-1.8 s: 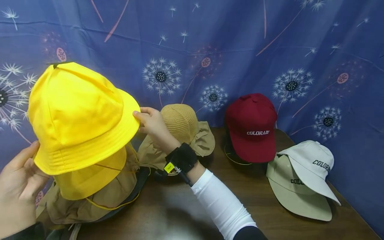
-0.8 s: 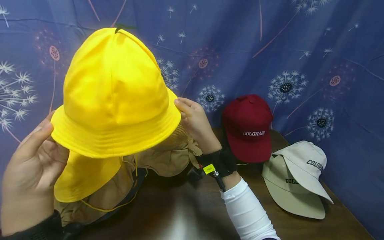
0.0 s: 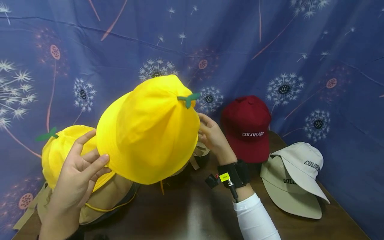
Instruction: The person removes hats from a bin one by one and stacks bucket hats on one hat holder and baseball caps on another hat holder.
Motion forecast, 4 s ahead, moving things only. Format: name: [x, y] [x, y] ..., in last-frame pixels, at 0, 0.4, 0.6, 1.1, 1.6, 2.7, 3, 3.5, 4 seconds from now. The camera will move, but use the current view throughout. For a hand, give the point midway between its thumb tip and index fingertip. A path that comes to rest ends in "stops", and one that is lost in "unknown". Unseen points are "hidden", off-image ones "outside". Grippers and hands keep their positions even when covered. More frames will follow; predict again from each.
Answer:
yellow bucket hat with green sprout: [150, 130] [151, 146] [149, 143] [155, 106] [167, 104] [172, 125] [172, 128] stops
left hand: [100, 145] [103, 162] [98, 156] [106, 113] unknown
right hand: [196, 118] [199, 134] [200, 131] [205, 111] [208, 109] [203, 131] [203, 133] stops

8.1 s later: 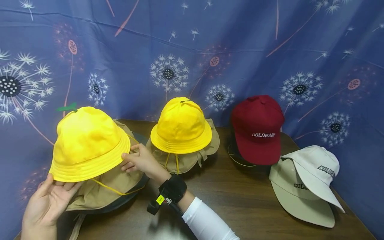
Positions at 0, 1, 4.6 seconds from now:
yellow bucket hat with green sprout: [89, 145] [79, 139] [92, 151]
left hand: [56, 166] [51, 160] [50, 167]
right hand: [126, 153] [130, 156] [146, 131]

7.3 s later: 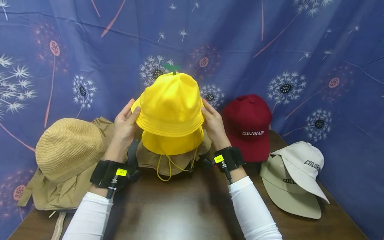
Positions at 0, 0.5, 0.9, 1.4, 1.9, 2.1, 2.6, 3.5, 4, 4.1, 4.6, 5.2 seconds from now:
yellow bucket hat with green sprout: [170, 105] [171, 115] [172, 120] [173, 124] stops
left hand: [138, 103] [144, 113] [148, 120] [152, 125] [153, 126] [154, 126] [146, 122] [186, 130] [249, 162] [258, 167] [289, 173] [298, 173]
right hand: [206, 102] [202, 111] [200, 120] [198, 126] [197, 127] [198, 126] [203, 125] [221, 135] [273, 152] [287, 155] [340, 178] [333, 191]

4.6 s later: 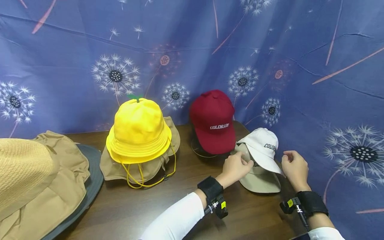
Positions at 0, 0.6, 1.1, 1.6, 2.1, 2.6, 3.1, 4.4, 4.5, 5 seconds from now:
white Colorado baseball cap: [262, 147] [262, 147] [264, 146] [272, 137] [260, 125] [232, 106] [189, 92] [200, 98] [202, 97] [203, 97]
left hand: [253, 159] [260, 157] [261, 156] [268, 150] [255, 147] [230, 133] [203, 122] [172, 112] [167, 110] [164, 112]
right hand: [291, 155] [287, 167] [285, 167] [289, 155] [283, 139] [260, 116] [237, 108] [240, 107] [242, 107] [244, 108]

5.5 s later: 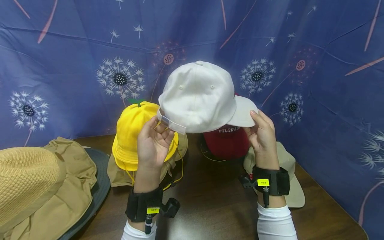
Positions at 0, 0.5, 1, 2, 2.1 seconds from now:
white Colorado baseball cap: [202, 97] [201, 97] [201, 88] [211, 85] [215, 85]
left hand: [160, 116] [165, 116] [194, 119] [198, 104] [202, 100]
right hand: [254, 107] [256, 105] [246, 110] [256, 102] [257, 98]

